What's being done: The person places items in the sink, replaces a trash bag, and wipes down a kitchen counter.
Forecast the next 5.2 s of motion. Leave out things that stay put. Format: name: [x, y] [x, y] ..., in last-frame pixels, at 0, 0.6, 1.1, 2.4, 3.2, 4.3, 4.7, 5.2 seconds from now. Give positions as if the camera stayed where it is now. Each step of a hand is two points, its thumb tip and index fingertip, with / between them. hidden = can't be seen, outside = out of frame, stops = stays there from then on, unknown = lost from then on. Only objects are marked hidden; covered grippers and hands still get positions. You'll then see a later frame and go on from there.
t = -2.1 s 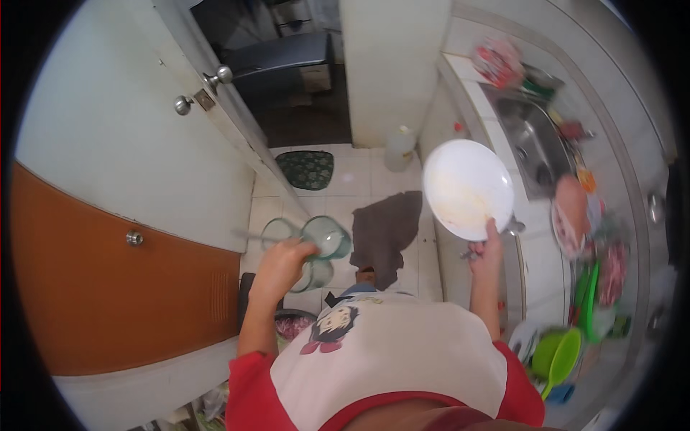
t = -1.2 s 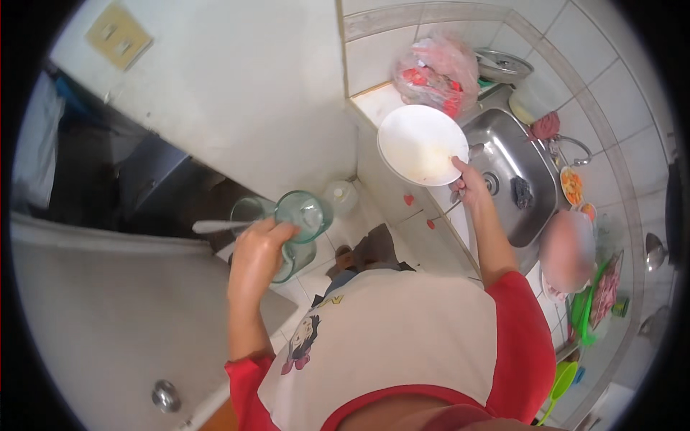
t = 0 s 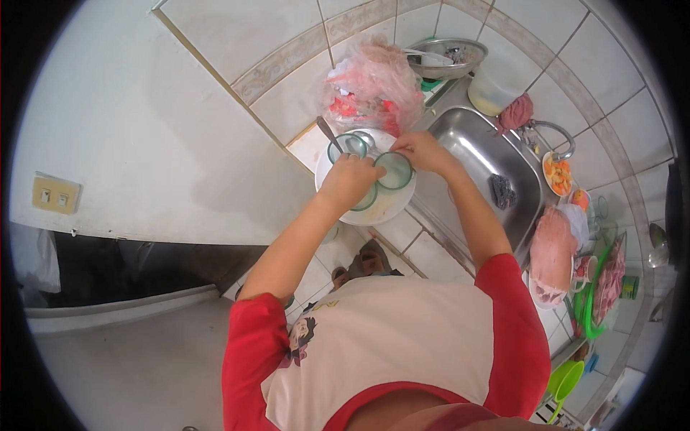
white plate: [367, 179] [362, 178] [380, 186] [460, 199] stops
bunch of three green glasses with a spoon: [367, 169] [367, 168] [381, 177] [469, 199] [464, 195] stops
metal spoon: [367, 139] [362, 138] [386, 146] hidden hidden hidden hidden hidden
clear plastic bag of trash: [373, 92] [377, 91] [376, 94] [376, 94] [380, 93] [334, 123] [338, 102] [355, 116]
left hand: [363, 177]/[379, 173] [310, 192]/[306, 176] [343, 160]/[334, 163] [448, 170]/[435, 172] [335, 87]/[326, 92] [275, 47]/[280, 51] outside/[282, 1] [286, 17]/[297, 28]
right hand: [400, 157]/[391, 149] [415, 107]/[420, 109] [421, 167]/[417, 170] [496, 189]/[497, 192] [406, 57]/[405, 42] [389, 108]/[395, 98] [423, 49]/[426, 45] [390, 118]/[386, 107]

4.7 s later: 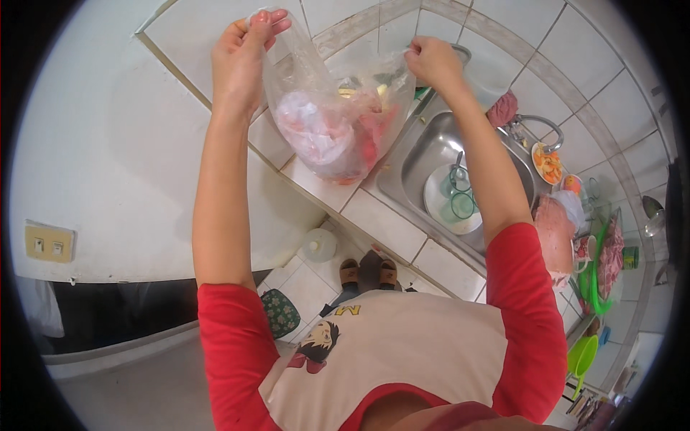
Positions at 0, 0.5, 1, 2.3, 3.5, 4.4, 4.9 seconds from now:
clear plastic bag of trash: [336, 121] [353, 132] [357, 133] [370, 142] stops
crumpled white plastic bag: [570, 207] [570, 207] [570, 207] [570, 207] [572, 206] [559, 164] [497, 145]
slab of raw pork on a plate: [554, 239] [554, 239] [554, 239] [554, 239] [554, 239] [558, 255] [557, 262]
left hand: [262, 11]/[274, 19] [281, 35]/[291, 47] [282, 34]/[274, 53] [384, 30]/[378, 29] [528, 206]/[528, 192] [541, 157]/[543, 154] [483, 139]/[483, 131]
right hand: [413, 58]/[414, 54] [387, 131]/[381, 120] [377, 131]/[379, 130] [407, 96]/[408, 92] [549, 202]/[556, 206] [556, 259]/[576, 236] [556, 243]/[564, 237]

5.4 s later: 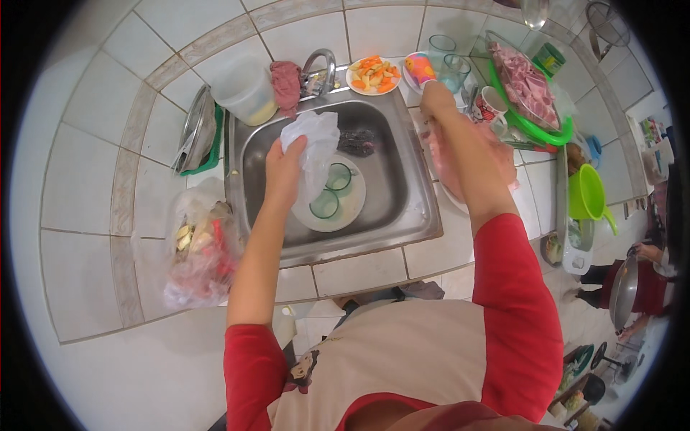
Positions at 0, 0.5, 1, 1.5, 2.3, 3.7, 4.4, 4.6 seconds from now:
clear plastic bag of trash: [201, 248] [201, 248] [201, 248] [201, 248] [190, 277] [198, 247] [196, 251] [189, 247]
crumpled white plastic bag: [312, 145] [357, 124] [391, 129] [336, 125] [133, 377] hidden hidden hidden
colorful paper cup: [420, 71] [411, 64] [418, 54] [401, 106] [147, 276] [176, 223] [172, 228] [166, 223]
left hand: [301, 138]/[302, 132] [340, 114]/[328, 109] [413, 127]/[407, 117] [338, 119]/[334, 104] [132, 275]/[139, 269] [164, 211]/[156, 190] [164, 216]/[161, 213] [148, 214]/[145, 212]
right hand: [424, 100]/[427, 96] [407, 74]/[409, 74] [415, 62]/[427, 43] [412, 119]/[409, 93] [164, 247]/[153, 231] [317, 101]/[332, 68] [334, 88]/[333, 80] [343, 92]/[347, 88]

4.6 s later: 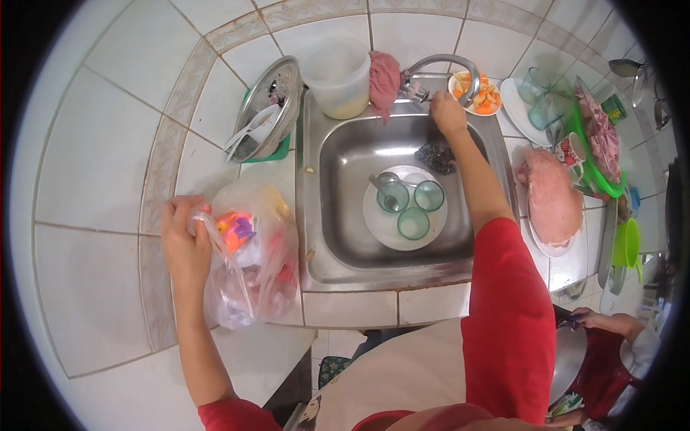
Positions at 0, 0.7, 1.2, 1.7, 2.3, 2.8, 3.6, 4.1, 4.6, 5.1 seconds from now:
bunch of three green glasses with a spoon: [412, 205] [412, 205] [412, 205] [412, 205] [440, 181] [524, 106] [537, 111] stops
clear plastic bag of trash: [250, 256] [242, 258] [244, 295] [253, 290] [250, 296] [252, 296] [250, 301] [235, 331] [264, 380] [294, 407]
colorful paper cup: [234, 231] [185, 306] [230, 298] [239, 271] [232, 278] [229, 279] [229, 288] [207, 374] [243, 422] outside
metal bowl holding white strainers: [266, 110] [266, 110] [266, 110] [266, 110] [266, 110] [266, 110] [266, 110] [265, 110] [255, 171] [275, 329]
left hand: [201, 211]/[195, 207] [156, 327]/[157, 335] [167, 276]/[173, 268] [236, 242]/[230, 235] [214, 247]/[210, 246] [212, 250]/[209, 252] [192, 253]/[192, 253] [155, 332]/[161, 336] [190, 400]/[194, 394] [253, 426]/[253, 423]
right hand: [434, 101]/[439, 98] [207, 266]/[215, 255] [444, 182]/[460, 173] [408, 206]/[406, 191] [447, 180]/[445, 167] [524, 98]/[527, 95] [441, 26]/[444, 22] [280, 107]/[274, 110] [301, 202]/[295, 188] [316, 353]/[310, 341]

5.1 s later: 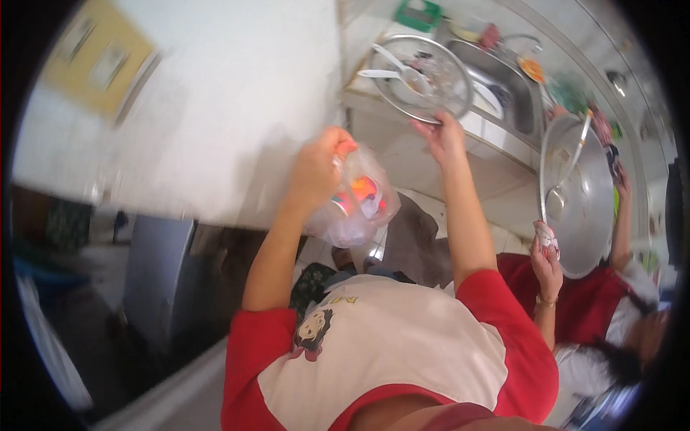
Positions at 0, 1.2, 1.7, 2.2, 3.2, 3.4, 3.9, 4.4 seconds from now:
clear plastic bag of trash: [356, 200] [215, 324] [233, 351] [223, 334] [162, 288] [150, 278] [144, 229] [143, 222]
colorful paper cup: [364, 190] [205, 314] hidden hidden [154, 279] [150, 257] [145, 217] [145, 219]
metal bowl holding white strainers: [419, 79] [395, 174] [388, 140] [424, 56] hidden hidden hidden hidden
left hand: [351, 143]/[346, 146] [166, 336]/[166, 334] [180, 372]/[182, 369] [182, 359]/[186, 358] [132, 282]/[135, 283] [126, 257]/[127, 256] [115, 234]/[117, 235] [123, 228]/[125, 228]
right hand: [439, 114]/[430, 111] [427, 206]/[418, 201] [410, 182]/[398, 177] [426, 76]/[416, 72] [221, 254]/[222, 253] [137, 251]/[130, 244] [144, 180]/[143, 182] [164, 211]/[162, 211]

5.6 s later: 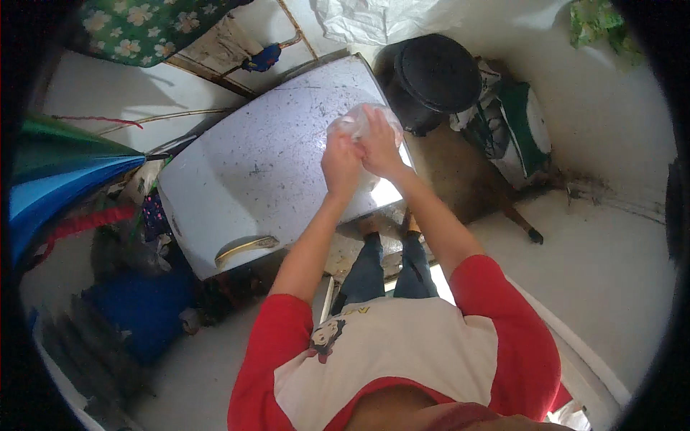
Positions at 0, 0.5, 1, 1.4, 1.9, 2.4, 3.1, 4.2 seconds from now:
clear plastic bag of trash: [364, 140] [359, 148] [364, 155] [364, 145] [357, 149] [363, 144] [498, 118] [464, 63]
colorful paper cup: hidden [352, 153] [350, 155] [350, 156] [349, 158] [350, 156] [488, 94] hidden
left hand: [351, 136]/[351, 137] [319, 137]/[317, 140] [347, 130]/[355, 130] [343, 133]/[347, 135] [339, 144]/[337, 149] [337, 149]/[335, 156] [322, 141]/[320, 142] [313, 214]/[313, 215]
right hand: [360, 148]/[352, 137] [395, 134]/[397, 132] [344, 127]/[351, 125] [353, 145]/[348, 136] [373, 141]/[373, 138] [363, 155]/[364, 144] [490, 106]/[494, 101] [528, 160]/[526, 164]

